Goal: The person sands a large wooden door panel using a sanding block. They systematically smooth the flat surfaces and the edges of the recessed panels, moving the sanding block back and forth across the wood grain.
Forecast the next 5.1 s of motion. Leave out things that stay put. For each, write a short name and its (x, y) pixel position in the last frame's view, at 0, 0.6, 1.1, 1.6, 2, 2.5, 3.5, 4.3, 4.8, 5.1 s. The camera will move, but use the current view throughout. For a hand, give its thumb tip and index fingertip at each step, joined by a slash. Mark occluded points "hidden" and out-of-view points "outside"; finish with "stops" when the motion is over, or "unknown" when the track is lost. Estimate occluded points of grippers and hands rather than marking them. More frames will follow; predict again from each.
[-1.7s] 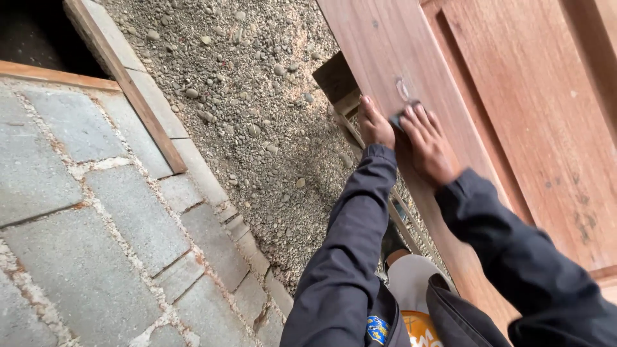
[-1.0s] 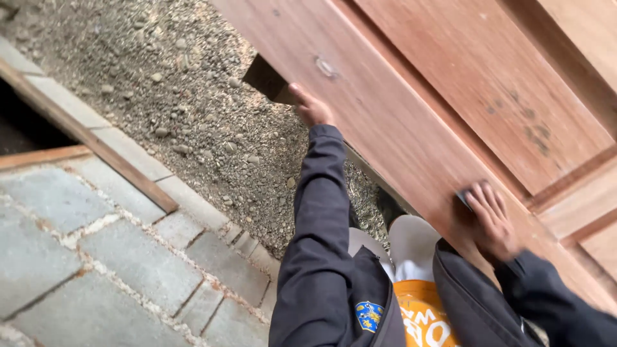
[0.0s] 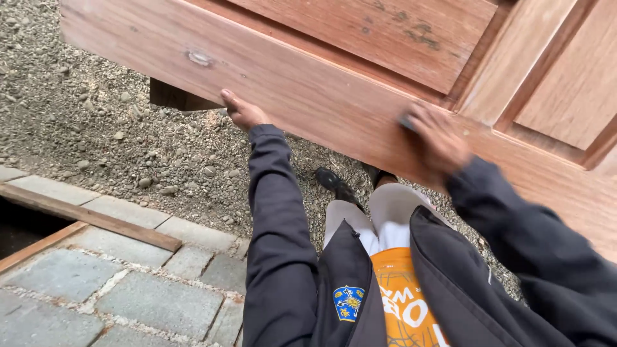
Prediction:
small dark sanding block: (408, 121) (439, 136) (438, 163) (372, 138) (310, 105) (383, 161) (423, 197) (401, 189) (404, 179) (350, 150)
left hand: (223, 87)/(230, 92) (224, 91)/(229, 93) (223, 90)/(231, 94) (223, 91)/(233, 95) (223, 95)/(235, 99) (280, 164)/(294, 165) (285, 230)/(285, 227) (300, 239)/(299, 239) (293, 176)/(296, 175) (275, 117)/(282, 118)
right hand: (428, 136)/(406, 117) (444, 156)/(430, 135) (446, 174)/(430, 158) (372, 151)/(368, 136) (331, 126)/(319, 111) (411, 176)/(381, 159) (437, 207)/(418, 198) (411, 201)/(397, 187) (410, 190)/(398, 176) (352, 164)/(348, 150)

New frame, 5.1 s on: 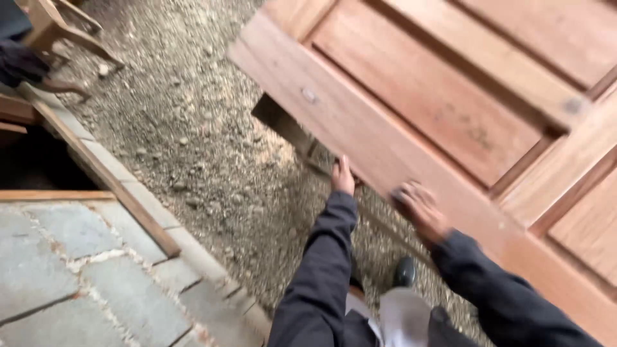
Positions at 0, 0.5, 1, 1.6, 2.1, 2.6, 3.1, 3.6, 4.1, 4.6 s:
small dark sanding block: (398, 197) (500, 277) (447, 226) (321, 130) (333, 119) (362, 128) (360, 108) (326, 77) (305, 53) (354, 83)
left hand: (344, 153)/(345, 160) (350, 161)/(345, 163) (340, 162)/(345, 167) (316, 158)/(335, 153) (315, 132)/(313, 136) (294, 99)/(281, 105) (290, 98)/(278, 105) (292, 97)/(275, 105) (275, 44)/(254, 43) (276, 46)/(255, 45)
right hand: (395, 209)/(396, 196) (500, 298)/(498, 272) (459, 242)/(448, 224) (334, 147)/(326, 134) (343, 131)/(334, 116) (375, 138)/(360, 123) (369, 123)/(356, 105) (336, 84)/(326, 73) (316, 63)/(306, 53) (359, 89)/(351, 79)

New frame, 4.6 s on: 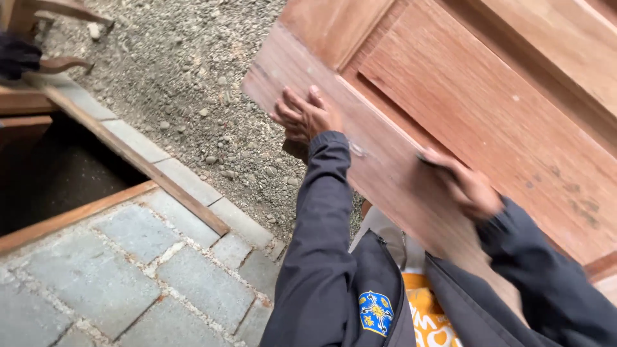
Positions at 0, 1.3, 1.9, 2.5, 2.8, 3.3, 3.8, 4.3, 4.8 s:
small dark sanding block: (426, 159) (552, 259) (559, 263) (489, 214) (558, 266) (561, 257) (526, 238) (540, 243) (539, 244)
right hand: (433, 168)/(421, 153) (551, 273)/(550, 243) (560, 272)/(557, 246) (501, 223)/(496, 210) (559, 264)/(554, 250) (565, 258)/(560, 246) (534, 245)/(535, 232) stops

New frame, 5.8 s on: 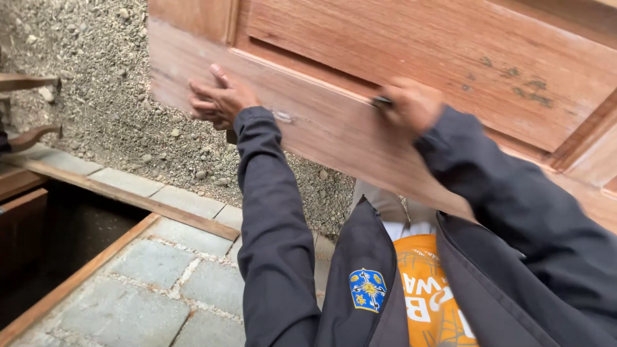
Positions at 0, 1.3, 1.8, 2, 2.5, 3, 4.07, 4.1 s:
small dark sanding block: (382, 102) (320, 85) (356, 95) (508, 152) (466, 134) (414, 115) (518, 154) (500, 147)
right hand: (381, 109)/(381, 100) (305, 82)/(311, 79) (357, 97)/(354, 92) (499, 149)/(490, 141) (455, 133)/(457, 127) (410, 116)/(408, 108) (536, 155)/(509, 144) (515, 151)/(494, 138)

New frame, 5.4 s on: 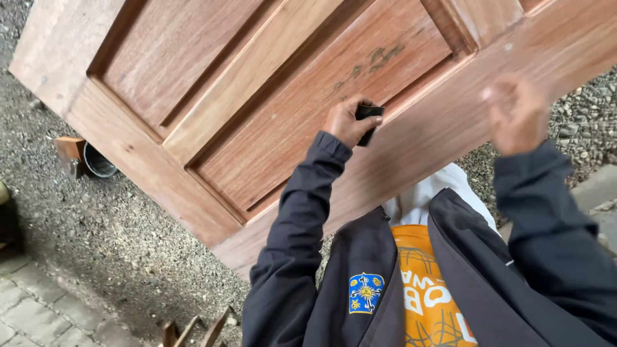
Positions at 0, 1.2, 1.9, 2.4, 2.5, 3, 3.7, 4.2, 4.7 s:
small dark sanding block: (368, 120) (399, 98) (457, 58) (460, 54) (462, 58) (458, 49) (460, 49) (445, 65) (451, 61)
left hand: (382, 120)/(377, 112) (403, 108)/(402, 100) (460, 65)/(458, 64) (464, 60)/(462, 59) (466, 59)/(462, 58) (462, 56)/(462, 53) (464, 56)/(458, 56) (457, 65)/(448, 65) (454, 67)/(449, 66)
right hand: (481, 92)/(493, 83) (508, 56)/(548, 31) stops

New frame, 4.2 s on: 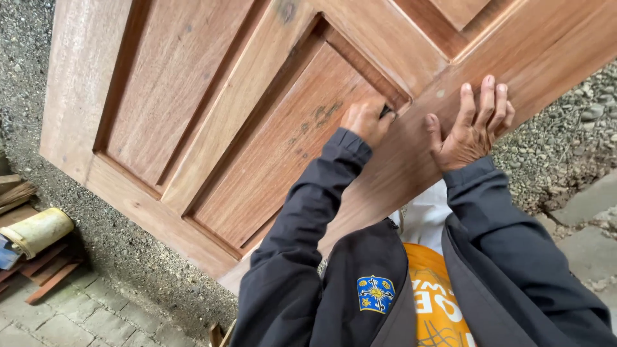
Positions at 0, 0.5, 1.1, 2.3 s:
left hand: (398, 111)/(390, 111) (398, 111)/(393, 111) (389, 119)/(388, 112) (392, 123)/(392, 123)

